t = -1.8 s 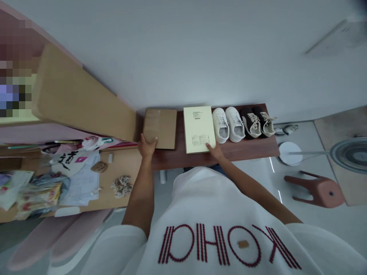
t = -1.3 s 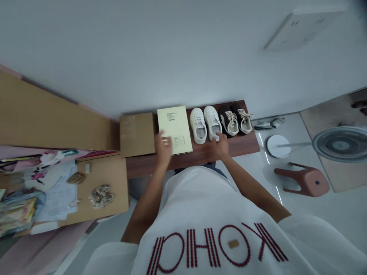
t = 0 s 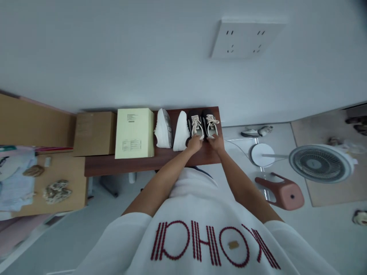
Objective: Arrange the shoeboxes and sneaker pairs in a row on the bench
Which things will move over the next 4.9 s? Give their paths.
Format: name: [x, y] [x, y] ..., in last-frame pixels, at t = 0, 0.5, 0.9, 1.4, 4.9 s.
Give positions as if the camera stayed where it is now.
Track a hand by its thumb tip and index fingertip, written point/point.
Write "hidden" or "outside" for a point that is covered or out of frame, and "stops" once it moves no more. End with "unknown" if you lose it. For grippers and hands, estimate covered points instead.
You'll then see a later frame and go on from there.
brown cardboard shoebox: [94, 133] [94, 133] [94, 133] [94, 133] [74, 127]
right hand: [210, 139]/[212, 138] [218, 139]/[220, 138] [215, 152]/[217, 149] [141, 157]/[139, 152] unknown

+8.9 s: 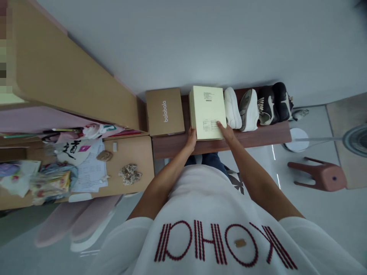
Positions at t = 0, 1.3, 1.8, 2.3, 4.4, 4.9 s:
pale yellow shoebox: [208, 112] [201, 109] [201, 107] [209, 110] [200, 110] [200, 109]
right hand: [216, 121]/[218, 123] [207, 122]/[212, 112] [194, 123]/[212, 108] [225, 121]/[221, 115] unknown

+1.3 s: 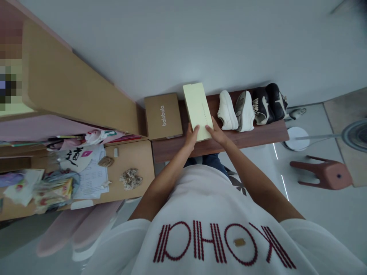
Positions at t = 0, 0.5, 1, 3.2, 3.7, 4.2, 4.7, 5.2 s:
pale yellow shoebox: [198, 112] [199, 110] [206, 113] [198, 113] stops
right hand: [204, 124]/[209, 115] [192, 126]/[209, 111] [222, 122]/[218, 117] unknown

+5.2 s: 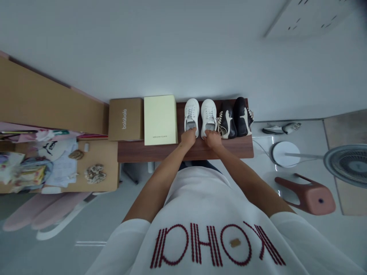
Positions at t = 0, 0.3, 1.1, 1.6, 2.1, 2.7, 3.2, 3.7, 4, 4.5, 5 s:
left hand: [194, 137]/[195, 132] [192, 134]/[194, 131] [191, 134]/[193, 132] [194, 134]/[194, 130] [227, 140]/[223, 136] [230, 134]/[228, 133] [232, 132]/[232, 132] [233, 132]/[232, 130] [227, 135]/[228, 128] [151, 146]/[145, 142] [154, 140]/[156, 137]

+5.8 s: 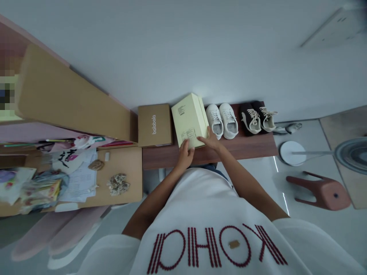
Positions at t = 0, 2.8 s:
left hand: [193, 149]/[190, 141] [251, 143]/[249, 137]
right hand: [197, 138]/[204, 129] [278, 124]/[278, 124]

